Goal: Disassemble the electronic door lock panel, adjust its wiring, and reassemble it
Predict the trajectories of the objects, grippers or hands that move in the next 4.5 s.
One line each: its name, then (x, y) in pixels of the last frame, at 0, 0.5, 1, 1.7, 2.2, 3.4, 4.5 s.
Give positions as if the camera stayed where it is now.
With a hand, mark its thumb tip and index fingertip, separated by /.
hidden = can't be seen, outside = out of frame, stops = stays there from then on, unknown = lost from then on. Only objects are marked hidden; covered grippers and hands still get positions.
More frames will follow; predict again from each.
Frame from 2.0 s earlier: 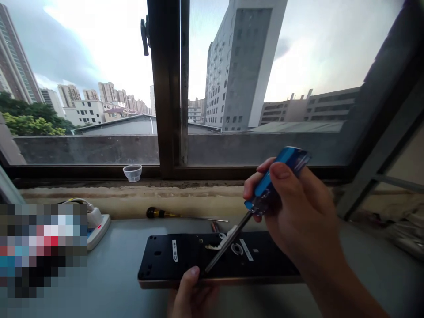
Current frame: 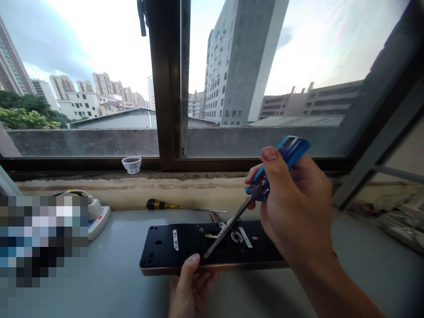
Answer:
blue-handled screwdriver: (260, 186) (260, 186) (219, 197) (204, 191) (218, 189) (217, 183) (217, 208)
right hand: (265, 151)/(261, 167) (265, 150)/(261, 164) (232, 162)/(215, 136) (215, 134)/(195, 143) (244, 120)/(217, 133) (221, 128)/(200, 141) (226, 147)/(192, 134)

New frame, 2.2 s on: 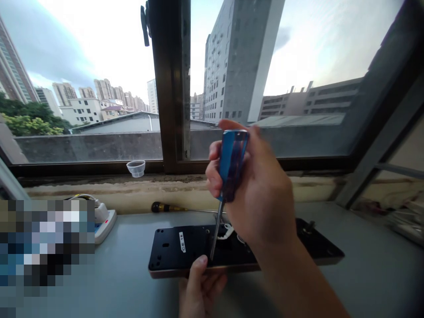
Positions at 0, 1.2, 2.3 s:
blue-handled screwdriver: (226, 190) (224, 185) (228, 208)
right hand: (248, 125)/(222, 137) (227, 133)/(206, 145) (235, 151)/(202, 140)

